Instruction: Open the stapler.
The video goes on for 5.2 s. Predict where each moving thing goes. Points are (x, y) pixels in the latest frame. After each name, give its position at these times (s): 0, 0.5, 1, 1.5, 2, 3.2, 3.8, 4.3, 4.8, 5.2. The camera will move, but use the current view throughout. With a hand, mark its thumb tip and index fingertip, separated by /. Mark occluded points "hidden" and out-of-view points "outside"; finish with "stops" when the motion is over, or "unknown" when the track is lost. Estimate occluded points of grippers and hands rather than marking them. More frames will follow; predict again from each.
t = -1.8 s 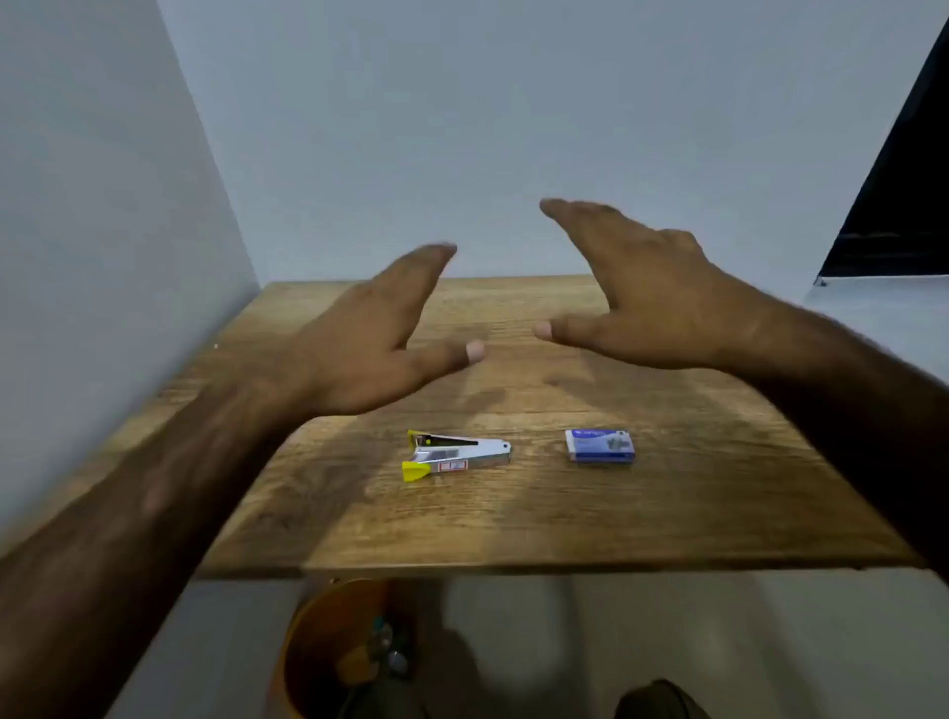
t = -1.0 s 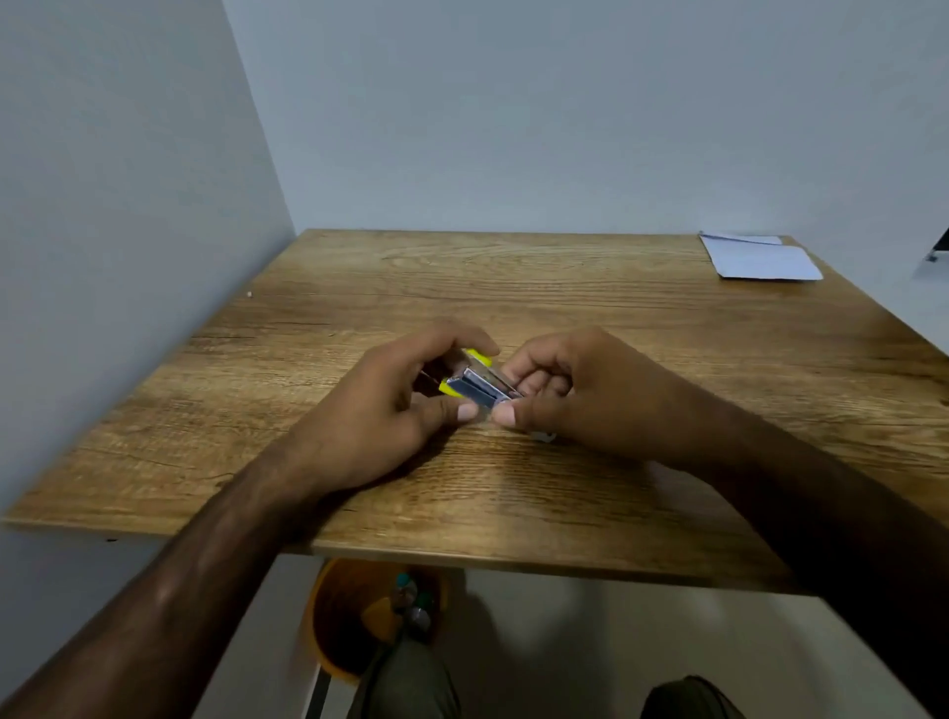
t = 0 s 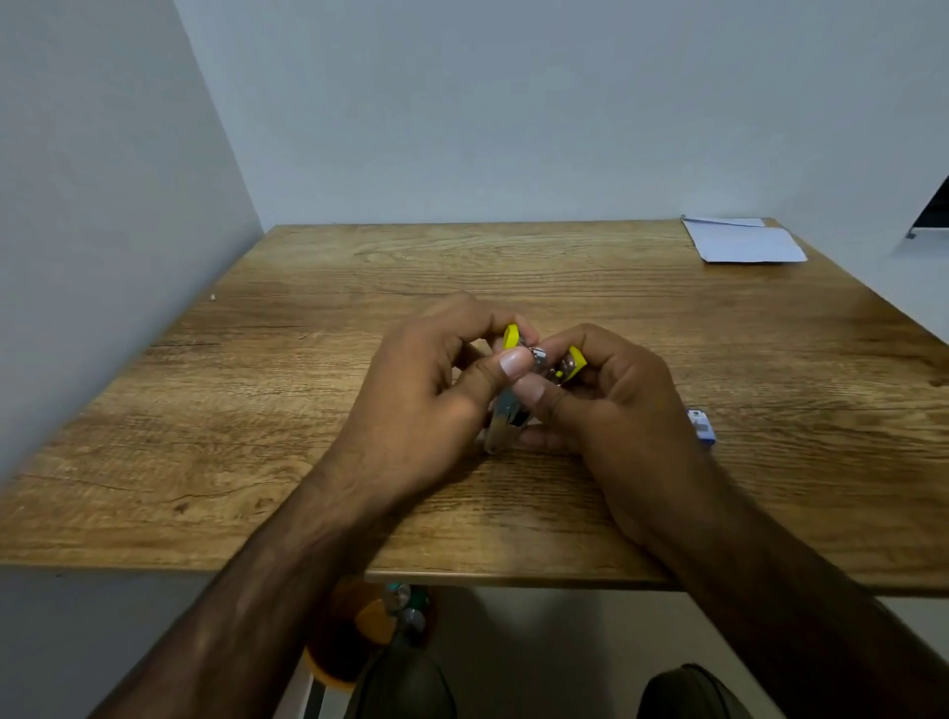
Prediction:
metal stapler with yellow tips: (522, 391) (465, 428) (453, 445) (505, 444) (509, 443) (504, 444) (491, 420) (502, 324) (514, 328) (537, 355)
left hand: (513, 349)/(532, 339) (404, 377)/(418, 354) (359, 441)/(372, 424) (534, 463)/(559, 416) (550, 455)/(550, 442) (491, 438)/(512, 447) (483, 413)/(493, 451) (483, 338)/(526, 340) (498, 347)/(524, 333) (501, 375)/(517, 333)
right hand: (524, 381)/(532, 374) (502, 416)/(509, 384) (535, 449)/(509, 427) (553, 456)/(545, 422) (550, 453)/(546, 430) (555, 432)/(547, 419) (553, 397)/(542, 375) (549, 387)/(547, 323) (538, 395)/(511, 369) (535, 380)/(494, 371)

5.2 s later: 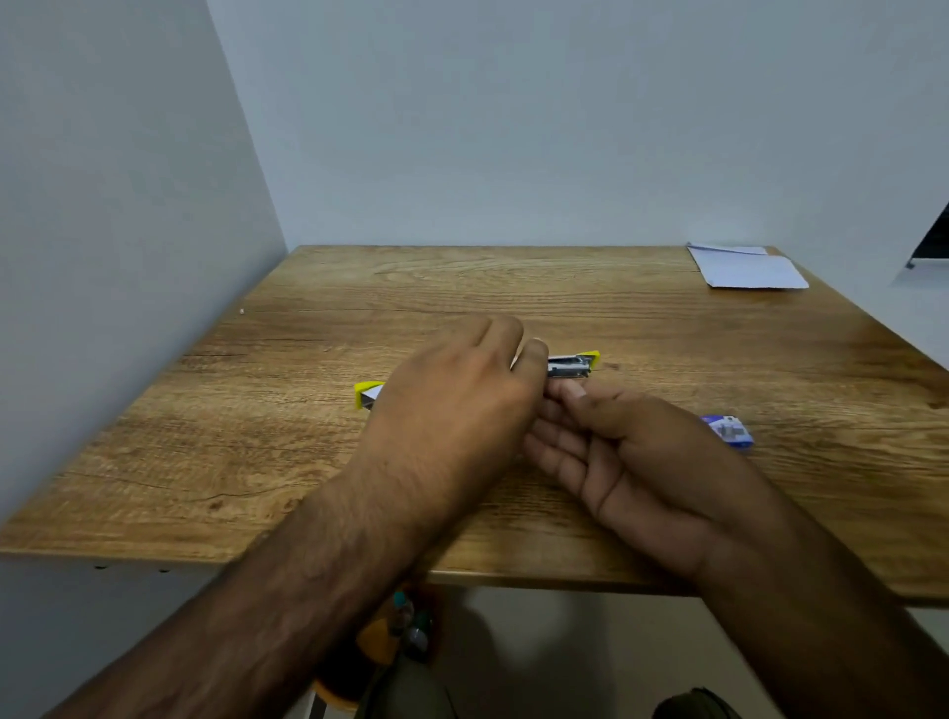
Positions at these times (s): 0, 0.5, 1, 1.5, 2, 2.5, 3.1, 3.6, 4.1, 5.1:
metal stapler with yellow tips: (555, 366) (423, 348) (453, 272) (565, 344) (610, 327) (609, 336) (602, 342) (589, 347) (548, 381) (492, 417)
short strip of staples: hidden hidden hidden hidden hidden hidden hidden (591, 400) (635, 424) (853, 464)
left hand: (521, 384)/(534, 347) (557, 375)/(546, 391) (569, 349)/(582, 383) (548, 326)/(557, 307) (557, 309)/(541, 335) (551, 310)/(541, 328) (563, 343)/(553, 335) (549, 338)/(543, 333) (534, 394)/(541, 378) unknown
right hand: (551, 391)/(513, 382) (565, 374)/(542, 350) (571, 370)/(548, 335) (568, 368)/(528, 346) (571, 361)/(542, 323) (587, 365)/(539, 334) (592, 357)/(559, 336) (587, 380)/(543, 347) (613, 427)/(564, 405) (919, 492)/(860, 436)

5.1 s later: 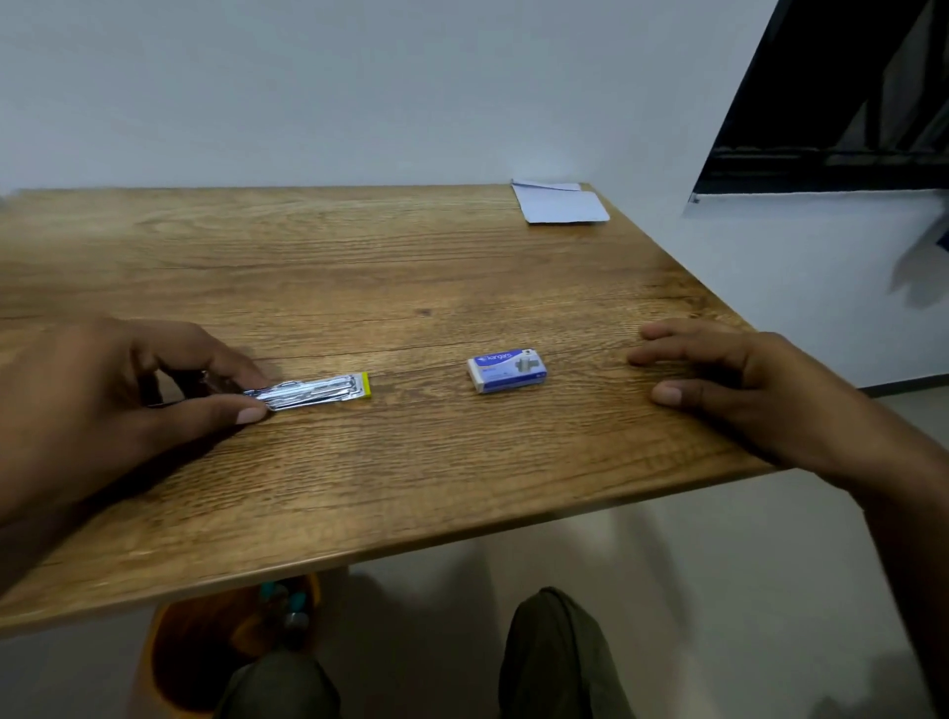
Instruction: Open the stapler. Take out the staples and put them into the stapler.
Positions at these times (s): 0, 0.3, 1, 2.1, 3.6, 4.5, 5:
metal stapler with yellow tips: (267, 387) (262, 398) (199, 409) stops
blue staple box: (507, 371) (507, 371) (507, 371) (497, 379) (471, 382) stops
short strip of staples: (615, 382) (662, 384) stops
right hand: (666, 397)/(629, 354) (671, 412)/(643, 319) (557, 370)/(550, 303) (525, 381)/(515, 353) (468, 385)/(444, 377) (461, 393)/(450, 381) (478, 374)/(466, 358)

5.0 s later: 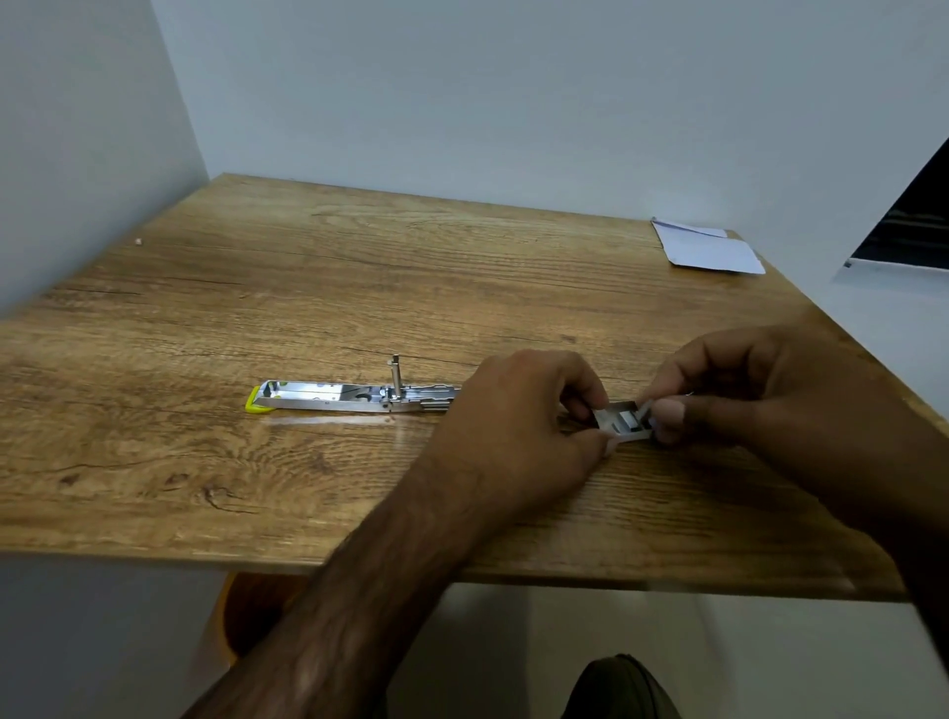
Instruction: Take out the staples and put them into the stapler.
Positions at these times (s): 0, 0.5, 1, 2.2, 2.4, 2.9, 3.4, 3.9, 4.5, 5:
metal stapler with yellow tips: (393, 396) (393, 396) (393, 396) (409, 395) (410, 395) (411, 395) (412, 396) (411, 394) (474, 398) (482, 399)
blue staple box: (633, 421) (653, 420) (630, 433) stops
short strip of staples: (644, 412) (662, 382) (532, 357) (440, 392) (445, 392) hidden hidden hidden hidden hidden
left hand: (623, 438)/(615, 402) (625, 438)/(617, 380) (353, 386)/(354, 360) (395, 396)/(397, 369) (394, 393)/(395, 369) (396, 397)/(398, 374) (396, 397)/(397, 377) (399, 398)/(400, 376) (471, 376)/(481, 366) (483, 389)/(493, 376)
right hand: (650, 416)/(646, 398) (701, 385)/(662, 358) (539, 371)/(528, 353) (446, 402)/(428, 390) (446, 414)/(431, 391) (452, 440)/(420, 394) (503, 436)/(466, 394) (512, 422)/(490, 370) (497, 404)/(487, 386) (499, 403)/(489, 386)

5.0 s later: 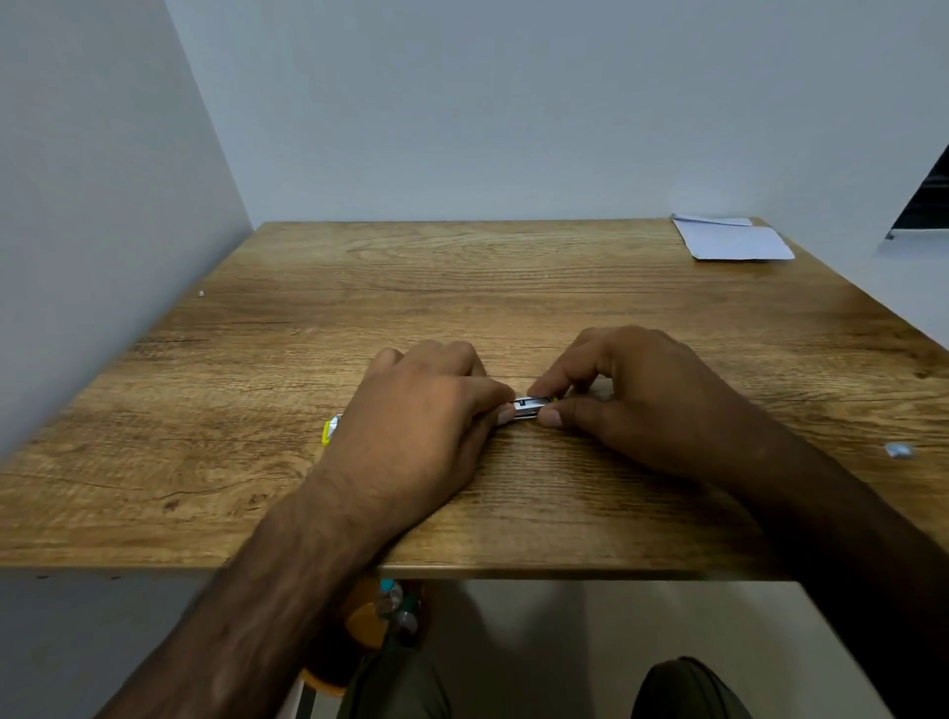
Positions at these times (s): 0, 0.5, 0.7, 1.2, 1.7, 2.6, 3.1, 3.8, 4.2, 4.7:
metal stapler with yellow tips: (519, 408) (444, 415) (447, 412) (516, 384) (534, 387) (447, 376) (461, 358) (516, 373) (518, 378) (483, 374)
left hand: (519, 398)/(527, 385) (382, 425)/(379, 415) (406, 394)/(402, 379) (536, 400)/(524, 388) (538, 397)/(522, 383) (479, 326)/(478, 333) (463, 333)/(464, 313) (528, 367)/(537, 346) (531, 373)/(534, 365) (497, 359)/(499, 353)
right hand: (535, 410)/(525, 395) (534, 410)/(527, 395) (537, 409)/(526, 394) (537, 410)/(529, 384) (535, 405)/(522, 350) (506, 413)/(506, 362) (525, 381)/(526, 356) (540, 352)/(532, 307) (533, 354)/(522, 308) (643, 307)/(624, 267)

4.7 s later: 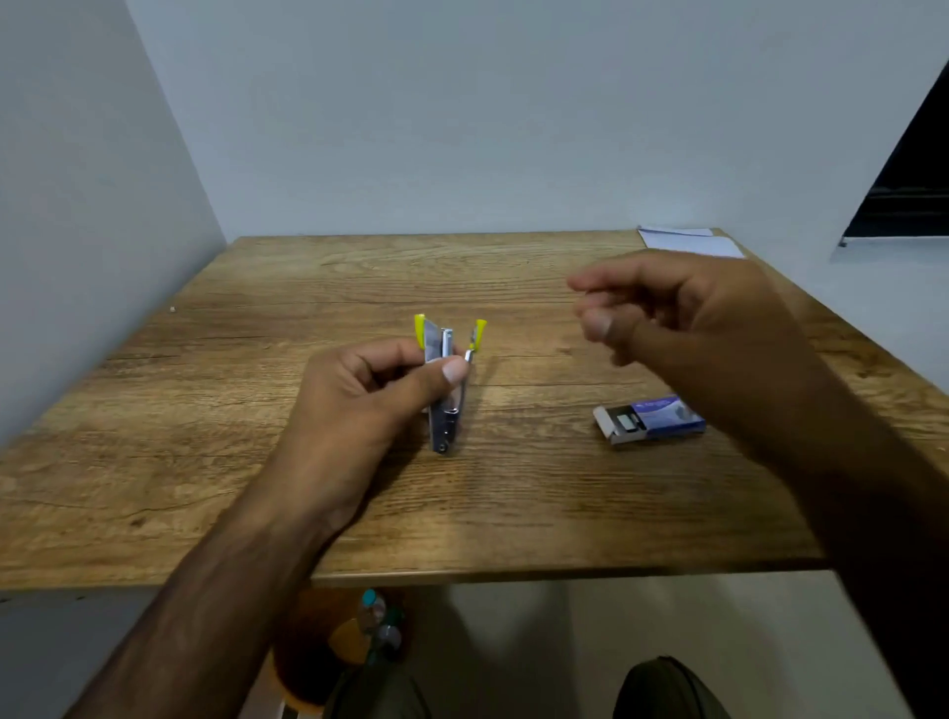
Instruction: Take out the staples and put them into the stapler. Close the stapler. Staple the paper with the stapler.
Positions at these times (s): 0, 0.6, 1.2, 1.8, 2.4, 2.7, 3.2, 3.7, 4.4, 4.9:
metal stapler with yellow tips: (446, 384) (455, 407) (447, 411) (433, 425) (433, 425) (433, 425) (440, 412) (401, 404) (339, 418) (339, 418)
blue staple box: (652, 420) (658, 418) (658, 419) (666, 422) (662, 423) (716, 424) (726, 424) stops
left hand: (459, 368)/(463, 363) (475, 395)/(464, 409) (487, 415)/(456, 354) (631, 422)/(642, 410) (624, 439)/(635, 410) (546, 410)/(561, 389) (462, 425)/(456, 399) (422, 425)/(426, 405) (706, 274)/(697, 229) (680, 271)/(664, 285)
right hand: (595, 316)/(576, 279) (627, 443)/(612, 387) (641, 451)/(623, 375) (658, 439)/(641, 382) (655, 439)/(618, 397) (714, 447)/(682, 419) (646, 422)/(618, 380) (709, 293)/(697, 259) (722, 274)/(709, 237) (727, 276)/(701, 265)

